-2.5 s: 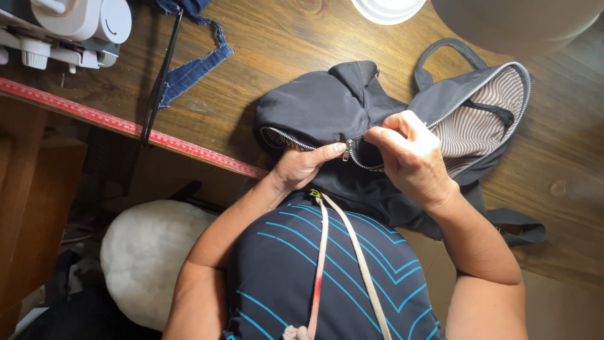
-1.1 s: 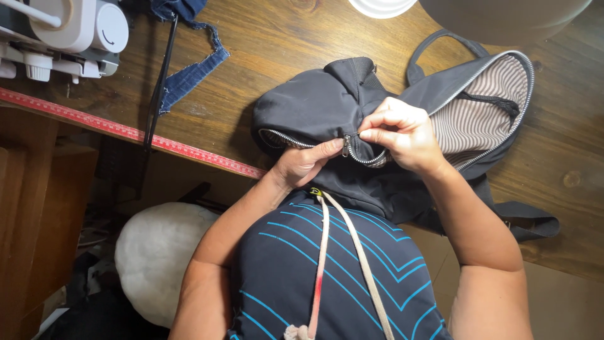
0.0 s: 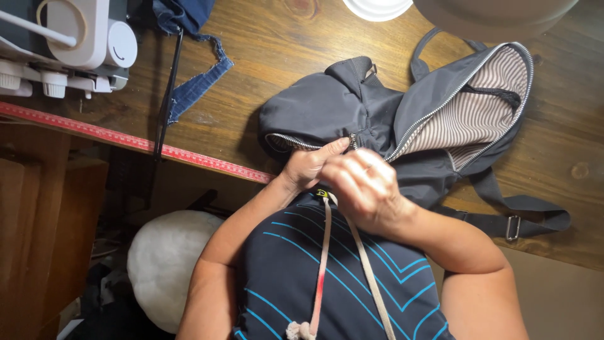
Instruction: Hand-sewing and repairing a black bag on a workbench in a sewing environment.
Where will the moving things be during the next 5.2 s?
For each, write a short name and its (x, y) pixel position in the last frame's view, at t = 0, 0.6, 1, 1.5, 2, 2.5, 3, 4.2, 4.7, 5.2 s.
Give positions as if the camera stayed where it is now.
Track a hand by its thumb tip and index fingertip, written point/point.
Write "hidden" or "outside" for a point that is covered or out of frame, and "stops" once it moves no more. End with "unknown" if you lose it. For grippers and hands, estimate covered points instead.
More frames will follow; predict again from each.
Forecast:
sewing needle with dark thread: hidden (373, 130) (372, 122) (380, 148) (389, 216) (418, 204) (417, 173) hidden (359, 116) (382, 125)
left hand: (340, 140)/(347, 130) (349, 141)/(350, 117) (347, 142)/(349, 119) (344, 142)/(346, 123) (345, 145)/(347, 136) (348, 169)/(338, 182) (352, 132)/(350, 132) (346, 131)/(338, 137) (350, 148)/(342, 144) (364, 143)/(361, 139)
right hand: (327, 167)/(321, 168) (379, 135)/(379, 133) (374, 123)/(376, 119) (384, 151)/(389, 149) (409, 210)/(413, 215) (449, 213)/(454, 210) (476, 174)/(483, 170) (346, 134)/(347, 134) (361, 122)/(360, 119) (376, 140)/(372, 136)

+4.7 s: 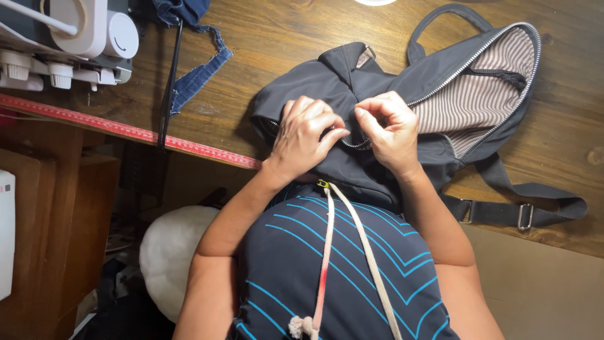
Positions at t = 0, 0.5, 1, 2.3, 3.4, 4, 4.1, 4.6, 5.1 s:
sewing needle with dark thread: (358, 102) (378, 107) (376, 105) (326, 111) (329, 109) (327, 108) (326, 107) (338, 130) (503, 34)
yellow thread snips: (324, 183) (324, 183) (324, 183) hidden (348, 156) (346, 158) (344, 159) (340, 185) (340, 185)
left hand: (348, 134)/(340, 130) (362, 127)/(358, 124) (353, 130)/(352, 114) (313, 107)/(318, 127) (315, 119)/(314, 138) (311, 118)/(310, 133) (310, 118)/(308, 133) (317, 170)/(311, 178) (397, 148)/(378, 150)
right hand: (360, 108)/(359, 105) (372, 123)/(369, 119) (369, 120)/(359, 120) (355, 218)/(366, 224) (355, 146)/(338, 167) (352, 147)/(336, 169) (346, 152)/(332, 176) (341, 113)/(332, 109) (520, 14)/(524, 12)

